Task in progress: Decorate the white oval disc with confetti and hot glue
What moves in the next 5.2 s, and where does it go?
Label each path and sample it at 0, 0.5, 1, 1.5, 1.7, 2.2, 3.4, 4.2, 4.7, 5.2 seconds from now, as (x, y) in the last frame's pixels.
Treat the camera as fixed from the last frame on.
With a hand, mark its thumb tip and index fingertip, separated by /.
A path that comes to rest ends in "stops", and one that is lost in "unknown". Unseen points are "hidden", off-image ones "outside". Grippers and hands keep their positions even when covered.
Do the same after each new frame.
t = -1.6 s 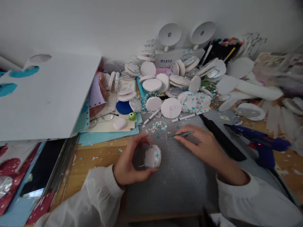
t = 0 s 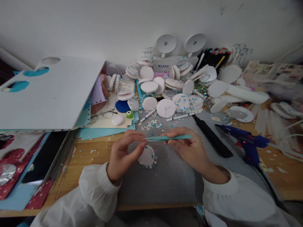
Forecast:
teal tweezers: (169, 138) (167, 148) (192, 142) (188, 121) (187, 120) (185, 122) (184, 124) (169, 132) (173, 130) (167, 143)
small blue confetti piece: hidden hidden hidden hidden hidden hidden hidden (151, 131) (151, 131) (144, 140)
left hand: (147, 144)/(148, 143) (141, 143)/(145, 142) (112, 137)/(116, 138) unknown
right hand: (168, 143)/(169, 136) (164, 153)/(164, 147) (177, 143)/(181, 138) (192, 116)/(194, 125) (193, 116)/(196, 125) (192, 118)/(196, 127) (191, 120)/(189, 121) (162, 133)/(164, 132) (164, 132)/(168, 132) (161, 146)/(164, 144)

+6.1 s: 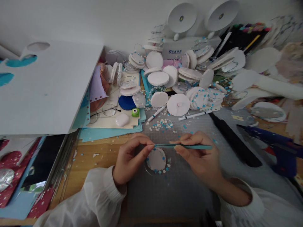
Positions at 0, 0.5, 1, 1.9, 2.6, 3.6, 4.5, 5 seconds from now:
teal tweezers: (185, 147) (187, 141) (192, 137) (191, 139) (214, 193) (196, 192) (191, 186) (192, 185)
small blue confetti piece: (154, 146) (156, 142) (163, 136) (164, 141) (195, 216) outside (174, 218) (172, 215)
left hand: (152, 147)/(154, 148) (151, 144)/(153, 145) (144, 139)/(149, 136) (150, 148)/(153, 143) (178, 189)/(172, 175) (181, 188)/(176, 175) (176, 192)/(171, 181) (182, 189)/(182, 176)
right hand: (176, 147)/(185, 147) (183, 141)/(189, 141) (186, 136)/(193, 137) (187, 139)/(195, 141) (229, 195)/(223, 181) (200, 194)/(205, 183) (195, 179)/(199, 175) (196, 181)/(198, 174)

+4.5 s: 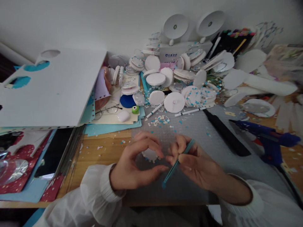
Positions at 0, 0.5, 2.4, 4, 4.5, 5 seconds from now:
teal tweezers: (179, 162) (179, 161) (206, 145) (163, 184) (144, 158) (146, 166)
blue hot glue gun: (267, 137) (267, 137) (267, 137) (267, 137) (266, 137) (229, 137)
small blue confetti piece: (164, 186) (163, 183) (179, 149) (152, 145) (143, 129) (148, 137)
left hand: (167, 169)/(163, 160) (171, 165)/(171, 155) unknown
right hand: (181, 156)/(186, 154) (181, 156)/(185, 153) (204, 143)/(211, 145) unknown

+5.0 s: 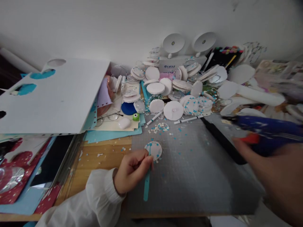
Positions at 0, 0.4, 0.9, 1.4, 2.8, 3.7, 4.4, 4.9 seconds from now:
teal tweezers: (148, 175) (150, 181) (149, 180) (150, 181) (150, 180) (151, 181) (152, 207) (162, 201)
blue hot glue gun: (224, 141) (181, 135) (178, 135) (181, 138) (184, 141) (187, 143) (263, 143) (260, 141)
small blue confetti piece: (150, 145) (156, 153) (155, 154) (156, 153) (157, 154) (157, 154) (154, 166) (158, 159)
left hand: (152, 157)/(150, 173) (156, 166)/(150, 183) (155, 167)/(148, 182) (157, 167)/(149, 183) (157, 169)/(148, 182) (157, 169)/(149, 183) (161, 181)/(156, 201) (167, 171)/(162, 192)

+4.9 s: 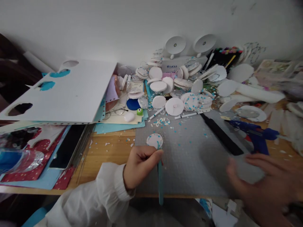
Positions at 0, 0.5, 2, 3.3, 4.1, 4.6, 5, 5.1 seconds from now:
teal tweezers: (160, 175) (166, 150) (191, 144) (188, 149) (188, 147) (186, 146) (189, 139) (191, 134)
small blue confetti piece: (158, 143) hidden (163, 137) (161, 141) (160, 141) (159, 142) (158, 141) (158, 139)
left hand: (165, 151)/(161, 170) (168, 141)/(159, 157) (156, 155)/(153, 122) (160, 154)/(155, 124) (159, 155)/(155, 124) (159, 154)/(155, 124) (158, 153)/(154, 123) (157, 152)/(153, 123)

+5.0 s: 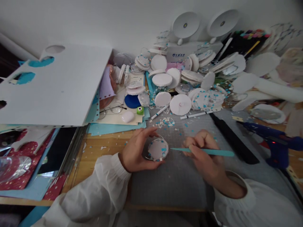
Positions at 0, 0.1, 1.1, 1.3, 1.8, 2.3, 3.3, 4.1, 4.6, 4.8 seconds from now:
teal tweezers: (203, 151) (205, 145) (188, 127) (189, 129) (196, 129) (194, 131) (187, 147) (185, 144) (183, 143) (181, 143)
left hand: (162, 163)/(158, 129) (161, 161)/(157, 128) (166, 161)/(163, 131) (166, 161)/(163, 130) (162, 167)/(160, 131) (161, 171)/(155, 128) (160, 164)/(157, 132) (158, 163)/(151, 128) (156, 164)/(154, 129) (156, 166)/(154, 130)
right hand: (189, 143)/(200, 148) (193, 138)/(203, 143) (193, 123)/(199, 127) (193, 124)/(199, 129) (191, 126)/(192, 127) (192, 132)/(191, 129) (178, 150)/(181, 146) unknown

